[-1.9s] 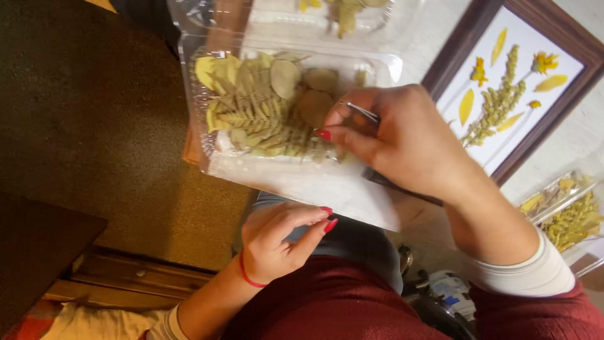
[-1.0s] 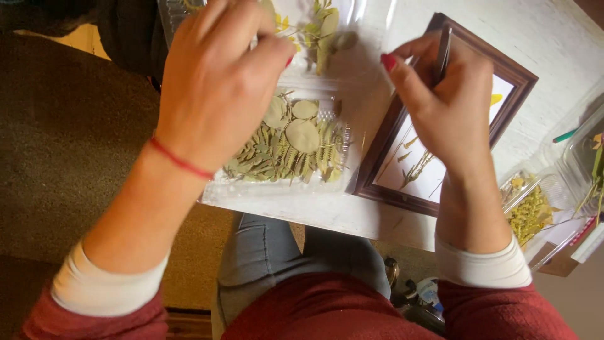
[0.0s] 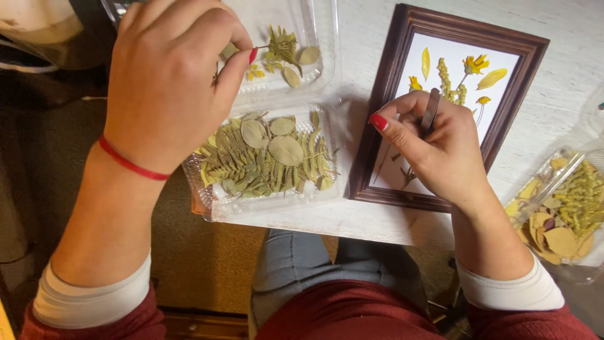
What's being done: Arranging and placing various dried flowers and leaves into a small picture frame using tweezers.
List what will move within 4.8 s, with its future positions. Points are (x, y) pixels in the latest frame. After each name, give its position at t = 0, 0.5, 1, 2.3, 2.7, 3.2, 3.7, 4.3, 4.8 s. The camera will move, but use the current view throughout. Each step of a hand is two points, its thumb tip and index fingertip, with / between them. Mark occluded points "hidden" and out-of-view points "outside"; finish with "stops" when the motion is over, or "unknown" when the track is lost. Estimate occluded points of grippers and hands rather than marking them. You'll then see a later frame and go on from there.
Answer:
metal tweezers: (429, 111) (429, 120) (511, 152) (524, 165) (530, 169) (523, 171) (518, 174) (451, 214) (468, 238)
long-stemmed dried fern sprig: (264, 46) (375, 51) (477, 56) (485, 92) (484, 103) (489, 110) (498, 111) (454, 93) (436, 95)
left hand: (231, 62)/(225, 61) outside (430, 79)/(432, 64) (448, 162)/(457, 134) (445, 167)/(455, 138) (435, 162)/(451, 142) (429, 164)/(450, 147) (393, 137)/(407, 116) (373, 147)/(384, 126)
right hand: (381, 123)/(381, 122) (380, 130)/(376, 124) (449, 147)/(447, 141) (459, 153)/(461, 144) (460, 166)/(462, 151) (458, 170)/(460, 155) (457, 170)/(456, 156) (444, 173)/(434, 168) (443, 210)/(468, 204)

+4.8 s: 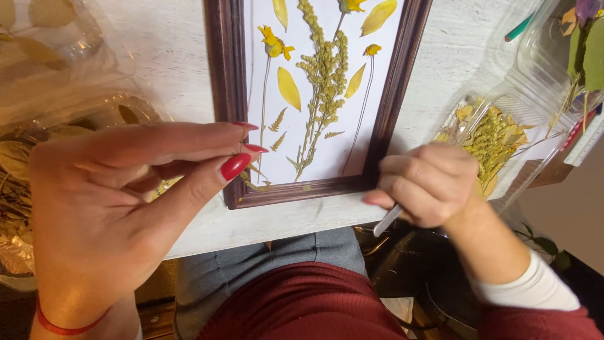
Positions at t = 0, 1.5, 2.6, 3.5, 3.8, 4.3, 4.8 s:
metal tweezers: (390, 218) (355, 233) (378, 223) (413, 235) (412, 197) (387, 191) (407, 192)
long-stemmed dried fern sprig: (247, 85) (239, 123) (237, 128) (247, 130) (248, 131) (245, 136) (246, 140)
tiny fern leaflet: (333, 134) (339, 155) (341, 145) (343, 140) stops
left hand: (227, 158)/(231, 125) (227, 181)/(228, 156) (226, 191)/(224, 167) (231, 191)/(234, 167) (228, 189)/(232, 166) (226, 193)/(229, 167) (228, 193)/(229, 171)
right hand: (360, 191)/(386, 175) (337, 208)/(375, 207) (356, 207)/(392, 184) (399, 179)/(416, 201) (375, 161)/(415, 190) (364, 161)/(398, 181) (376, 163)/(409, 187)

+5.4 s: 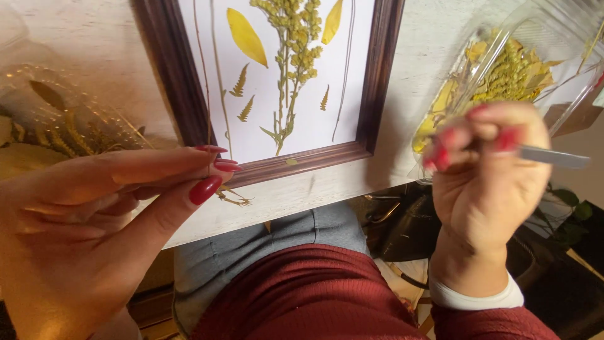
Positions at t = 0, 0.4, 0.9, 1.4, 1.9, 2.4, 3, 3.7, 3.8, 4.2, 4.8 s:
metal tweezers: (528, 153) (449, 145) (414, 124) (405, 130) (390, 139) (433, 133) (358, 205) (325, 106) (318, 108) (317, 104) (315, 111)
long-stemmed dried fern sprig: (208, 104) (231, 96) (216, 82) (199, 57) (190, 58) (177, 85) (193, 157) (115, 180) (110, 181) (97, 174) (100, 175)
left hand: (199, 183)/(206, 154) (217, 179)/(220, 149) (205, 176)/(204, 140) (190, 197)/(193, 156) (187, 210)/(187, 167) (173, 216)/(169, 170) (186, 220)/(180, 189) (122, 246)/(108, 216) (117, 250)/(102, 220) (110, 249)/(100, 217) (113, 252)/(97, 220)
right hand: (502, 132)/(475, 130) (409, 132)/(422, 128) (388, 119)/(398, 113) (380, 121)/(396, 111) (371, 125)/(385, 121) (407, 130)/(416, 123) (357, 205)/(356, 202) (315, 132)/(326, 131) (308, 133)/(317, 132) stops

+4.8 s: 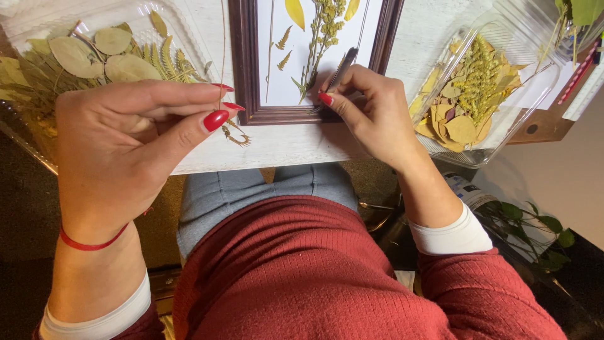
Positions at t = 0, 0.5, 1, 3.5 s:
metal tweezers: (337, 76) (400, 57) (405, 47) hidden
long-stemmed dried fern sprig: (223, 57) (226, 52) (237, 19) (369, 158)
tiny oval green leaf: (317, 108) (344, 75) (352, 36) (324, 36)
left hand: (215, 113)/(213, 87) (217, 114)/(215, 87) (222, 112)/(226, 79) (317, 170)/(324, 171)
right hand: (330, 96)/(336, 91) (382, 65)/(379, 68) (389, 45)/(395, 45) outside

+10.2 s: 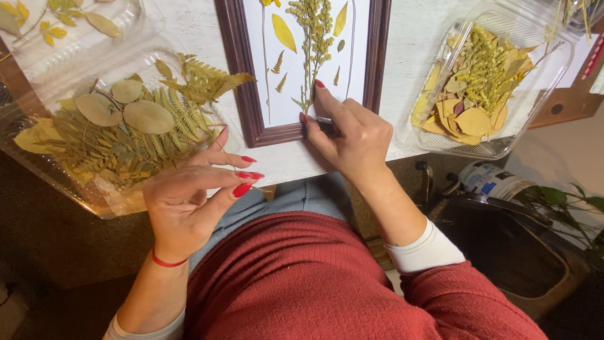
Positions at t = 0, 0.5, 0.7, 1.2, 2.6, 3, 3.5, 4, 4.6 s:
metal tweezers: (324, 120) (337, 108) (332, 104) (420, 58) outside outside outside outside outside
long-stemmed dried fern sprig: (217, 140) (221, 145) (222, 141) (306, 162) (389, 174) (388, 174) (390, 173) (397, 180) (358, 166)
left hand: (242, 185)/(241, 181) (242, 187)/(241, 183) (242, 188)/(240, 184) (287, 192)/(294, 195) (339, 182)/(347, 181) (338, 182)/(345, 181) (340, 182)/(347, 180) (343, 190)/(353, 186) (327, 190)/(337, 188)
right hand: (309, 116)/(319, 85) (315, 108)/(330, 96) (307, 107)/(327, 104) (406, 53)/(399, 70) outside outside outside outside outside

